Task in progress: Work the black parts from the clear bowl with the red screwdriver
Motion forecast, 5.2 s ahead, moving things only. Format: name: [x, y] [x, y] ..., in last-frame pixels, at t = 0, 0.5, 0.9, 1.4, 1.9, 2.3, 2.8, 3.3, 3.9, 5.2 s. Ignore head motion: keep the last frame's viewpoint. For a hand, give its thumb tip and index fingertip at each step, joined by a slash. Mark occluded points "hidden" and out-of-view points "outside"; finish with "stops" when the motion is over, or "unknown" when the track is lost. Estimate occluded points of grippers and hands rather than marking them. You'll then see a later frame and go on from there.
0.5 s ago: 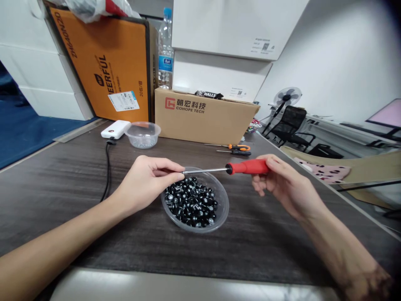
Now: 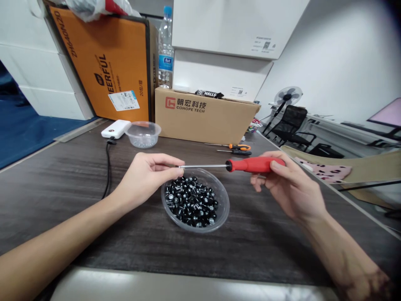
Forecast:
red-handled screwdriver: [236, 166] [240, 164] [243, 165] [244, 167] [236, 169] stops
right hand: [268, 160]/[265, 158] [275, 160]/[271, 156] [283, 166]/[283, 156] [286, 163]/[283, 161] [266, 157]/[262, 171] [262, 156]/[260, 176] [262, 158]/[268, 181] [263, 157]/[260, 173] [262, 163]/[256, 165] [262, 166]/[258, 168]

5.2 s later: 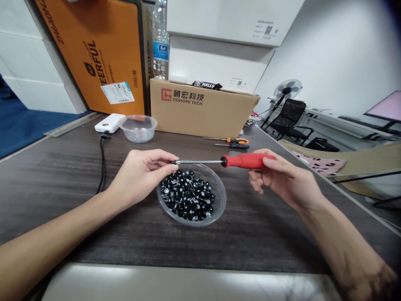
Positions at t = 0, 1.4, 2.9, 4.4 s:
right hand: [260, 159]/[256, 161] [258, 152]/[260, 171] [263, 156]/[258, 161] [261, 159]/[258, 161]

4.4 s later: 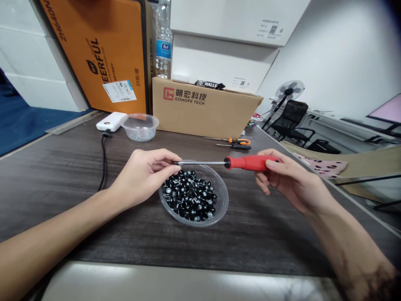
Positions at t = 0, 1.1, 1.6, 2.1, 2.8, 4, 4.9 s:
left hand: [179, 169]/[182, 165] [181, 163]/[179, 155] [182, 167]/[183, 163] [182, 168]/[185, 166] stops
right hand: [265, 159]/[261, 162] [271, 155]/[267, 159] [271, 152]/[263, 157] [267, 154]/[263, 159] [264, 154]/[264, 168] [258, 156]/[260, 164] [258, 161]/[259, 164]

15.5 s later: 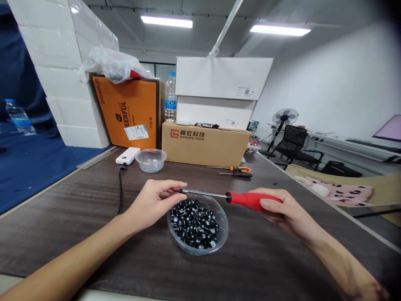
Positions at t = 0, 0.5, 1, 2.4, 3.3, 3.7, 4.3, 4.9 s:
red-handled screwdriver: [235, 198] [236, 196] [229, 207] [233, 183] [218, 208] [215, 206] stops
left hand: [185, 196]/[188, 187] [185, 199]/[187, 193] [183, 203]/[190, 206] [173, 187]/[180, 188] [168, 175]/[164, 174] [165, 175]/[163, 178] [148, 165]/[140, 174] [146, 164]/[138, 172]
right hand: [256, 198]/[245, 201] [258, 197]/[248, 198] [250, 204]/[243, 208] [265, 184]/[251, 182] [243, 210]/[230, 201] [238, 209]/[226, 199] [235, 210]/[224, 202] [235, 213]/[223, 202]

